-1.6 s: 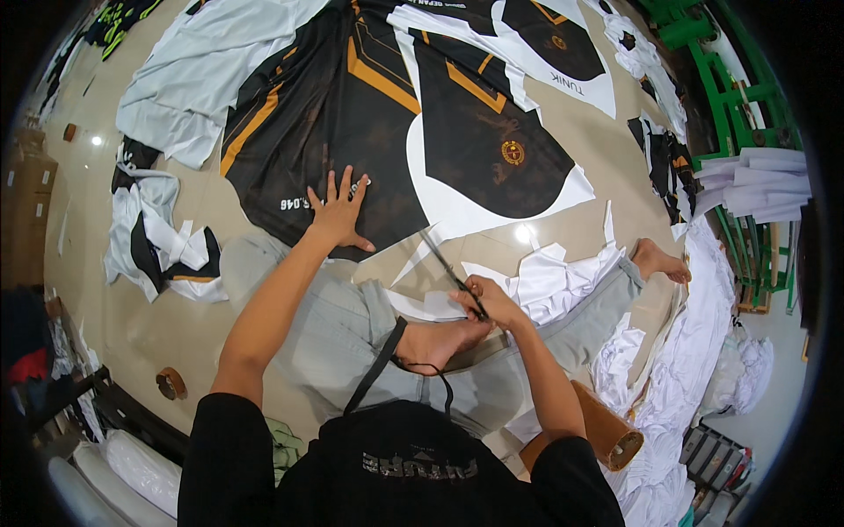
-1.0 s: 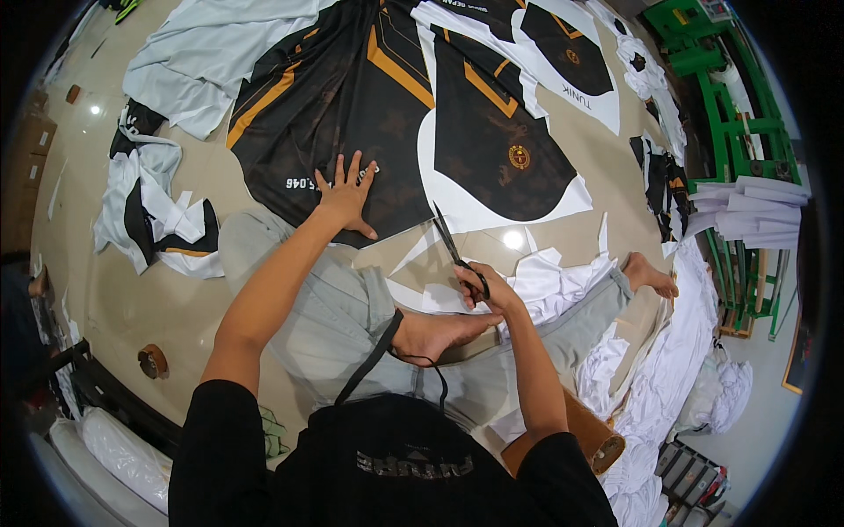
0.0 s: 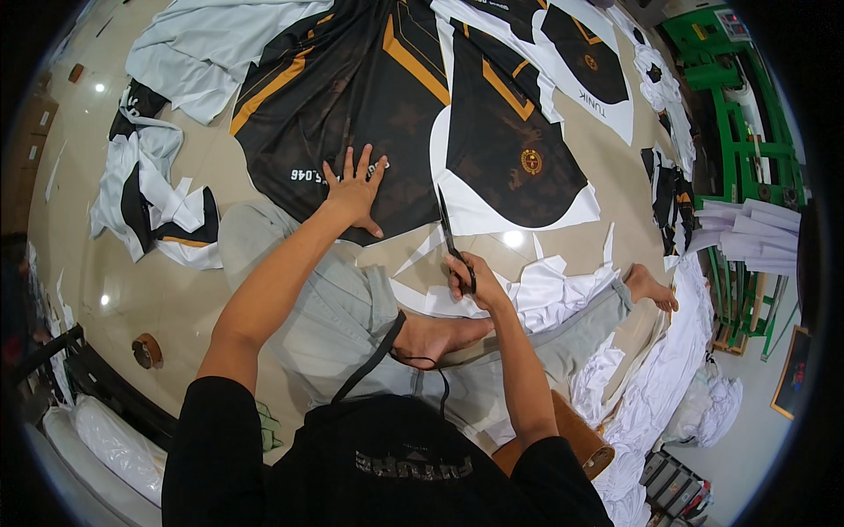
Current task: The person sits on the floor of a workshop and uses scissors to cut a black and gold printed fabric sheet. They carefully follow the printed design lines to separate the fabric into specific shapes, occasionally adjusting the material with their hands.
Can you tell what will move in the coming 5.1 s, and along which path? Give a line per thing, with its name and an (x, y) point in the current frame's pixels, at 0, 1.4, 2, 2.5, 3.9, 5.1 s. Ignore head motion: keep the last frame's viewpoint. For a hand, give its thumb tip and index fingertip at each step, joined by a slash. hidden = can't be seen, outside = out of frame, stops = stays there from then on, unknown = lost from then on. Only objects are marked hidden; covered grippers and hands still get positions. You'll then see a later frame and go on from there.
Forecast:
black-handled scissors: (451, 242) (432, 193) (427, 172) (423, 155) (420, 132) (461, 129)
right hand: (446, 257)/(453, 270) (422, 200)/(430, 223) (413, 177)/(420, 200) (412, 150)/(414, 174) (415, 120)/(405, 144) (454, 131)/(458, 155)

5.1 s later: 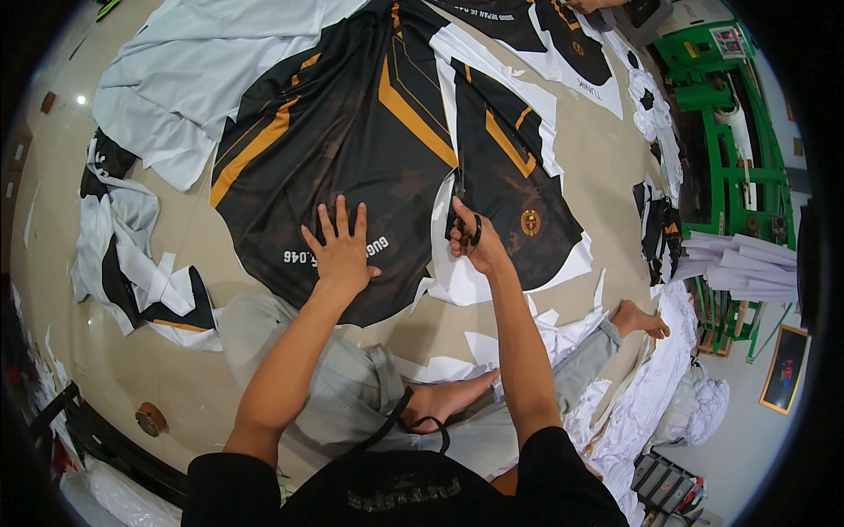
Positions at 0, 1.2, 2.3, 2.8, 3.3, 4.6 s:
black-handled scissors: (463, 195) (455, 190) (460, 184) (456, 167) (454, 156) (538, 313)
black and gold sleeve panel with emblem: (509, 187) (509, 187) (509, 187) (509, 187) (509, 187) (523, 243)
right hand: (456, 200)/(458, 223) (447, 195)/(449, 223) (455, 195)/(462, 217) (450, 179)/(457, 202) (446, 165)/(453, 187) (517, 331)/(543, 326)

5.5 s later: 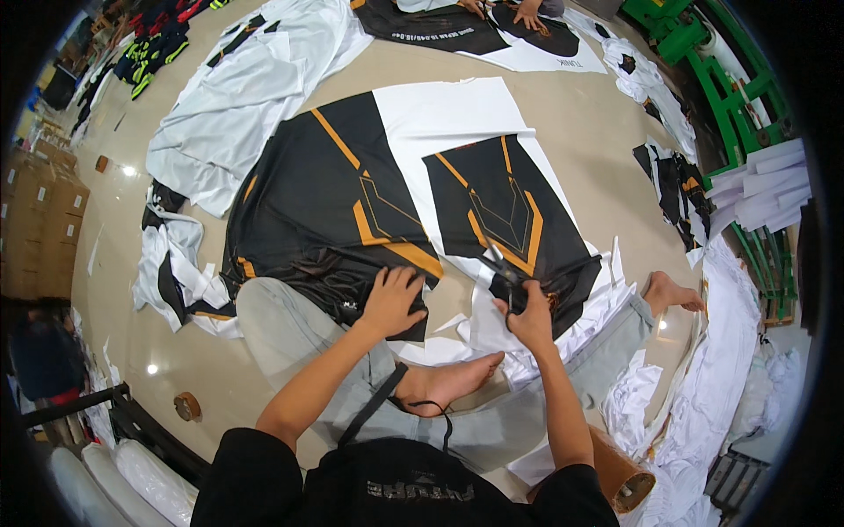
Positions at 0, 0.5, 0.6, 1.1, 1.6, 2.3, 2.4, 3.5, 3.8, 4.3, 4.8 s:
black-handled scissors: (509, 277) (464, 314) (462, 312) (450, 304) (439, 290) (432, 279) (431, 279) (414, 243) (411, 230) (403, 205) (397, 192)
left hand: (421, 310)/(422, 277) (418, 312)/(409, 289) (408, 257)/(392, 231) (364, 225)/(321, 201) (402, 304)/(384, 230) (401, 305)/(383, 231) (400, 305)/(383, 230) (399, 307)/(384, 233) (399, 307)/(384, 234) (402, 306)/(386, 235) (398, 301)/(388, 237)
right hand: (496, 303)/(524, 288) (458, 325)/(472, 336) (456, 323)/(466, 335) (447, 315)/(457, 330) (437, 303)/(445, 318) (427, 292)/(439, 308) (426, 290)/(439, 307) (408, 252)/(419, 271) (404, 240)/(419, 258) (395, 213)/(412, 233) (387, 198)/(405, 213)

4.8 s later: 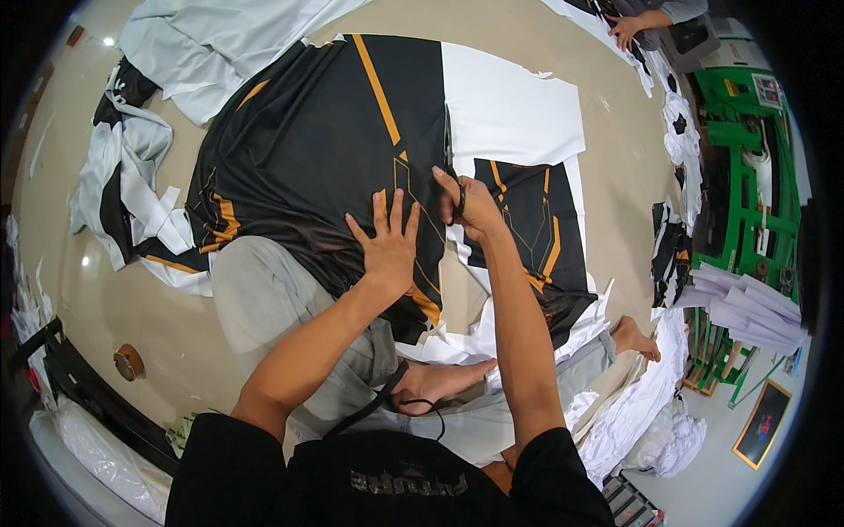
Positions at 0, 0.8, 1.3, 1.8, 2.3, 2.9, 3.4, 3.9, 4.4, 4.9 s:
black-handled scissors: (450, 163) (451, 120) (448, 88) (449, 76) (541, 265) (552, 343) (544, 339) (553, 336) (566, 344) (566, 330)
large black and gold fabric panel: (326, 178) (326, 178) (326, 178) (326, 178) (339, 161) (216, 133) (655, 207) (669, 270) stops
black and gold sleeve panel with emblem: (531, 250) (531, 250) (531, 250) (531, 250) (531, 250) (531, 250) (531, 250) (526, 246) (530, 175) (369, 5)
white fabric offcut: (512, 109) (512, 109) (512, 109) (512, 109) (512, 109) (512, 109) (512, 109) (512, 109) (458, 93) (321, 172)
left hand: (403, 281)/(413, 206) (405, 253)/(414, 209) (404, 263)/(416, 210) (406, 288)/(414, 208) (341, 239)/(334, 219) (106, 47)/(123, 18) (672, 341)/(683, 284) (506, 260)/(530, 239) (526, 124)/(513, 83) (363, 138)/(327, 112)
right hand: (437, 167)/(447, 189) (437, 120)/(445, 144) (436, 90)/(444, 116) (433, 78)/(445, 102) (535, 263)/(532, 280) (557, 340)/(547, 349) (541, 336)/(533, 346) (548, 331)/(545, 343) (557, 339)/(553, 349) (551, 332)/(550, 344)

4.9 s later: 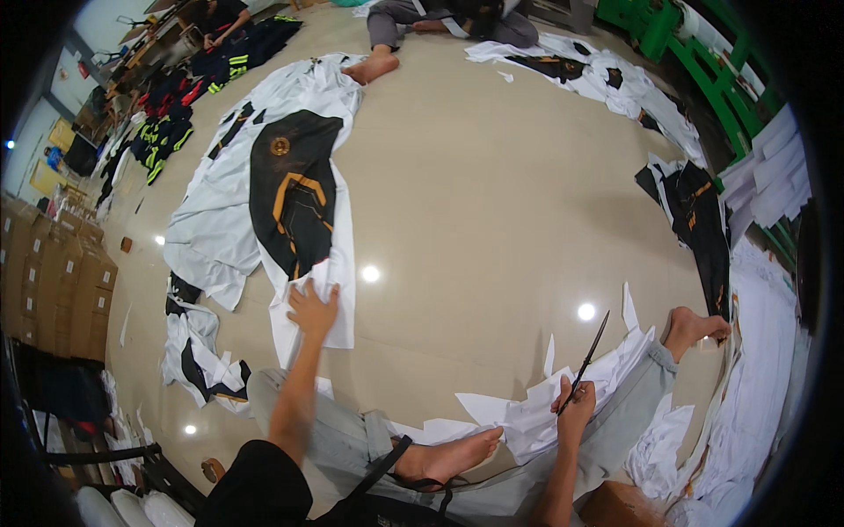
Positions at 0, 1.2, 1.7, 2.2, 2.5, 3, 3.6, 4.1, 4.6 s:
black-handled scissors: (583, 368) (562, 370) (510, 371) (470, 384) (464, 392) (431, 402) (408, 380) (403, 369) (396, 355)
black and gold sleeve panel with emblem: (294, 198) (368, 260) (321, 285) (305, 300) (302, 304) (296, 314) stops
white fabric offcut: (314, 323) (510, 232) (437, 229) (426, 240) (426, 268) stops
left hand: (337, 289)/(308, 281) (316, 271)/(289, 245) (293, 359)/(278, 301) (372, 343)/(342, 286) (366, 353)/(336, 292) (374, 361)/(357, 292) (377, 360)/(359, 293) unknown
right hand: (565, 378)/(572, 389) (546, 376)/(557, 386) (494, 391)/(512, 396) (460, 407)/(484, 408) (455, 412)/(474, 413) (430, 414)/(442, 425) (400, 395)/(413, 404) (396, 385)/(411, 395) (387, 369)/(404, 380)

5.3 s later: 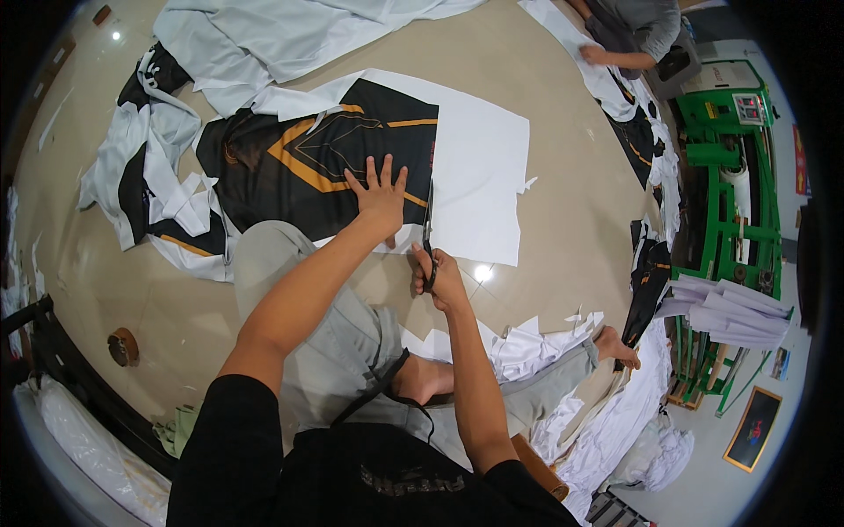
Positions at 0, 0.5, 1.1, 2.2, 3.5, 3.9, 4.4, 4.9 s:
black-handled scissors: (427, 233) (427, 215) (433, 189) (438, 139) (526, 216) (573, 342) (583, 328) (557, 301)
black and gold sleeve panel with emblem: (322, 162) (322, 162) (322, 162) (322, 162) (323, 166) (463, 183) (528, 219) (450, 103)
white fabric offcut: (480, 182) (480, 182) (480, 182) (480, 182) (521, 228) (556, 326) (588, 313) (588, 313)
right hand: (414, 242)/(420, 261) (417, 220)/(423, 241) (422, 191)/(429, 215) (428, 142)/(432, 166) (517, 222)/(525, 241) (573, 333)/(563, 346) (576, 325)/(568, 335) (547, 304)/(542, 315)

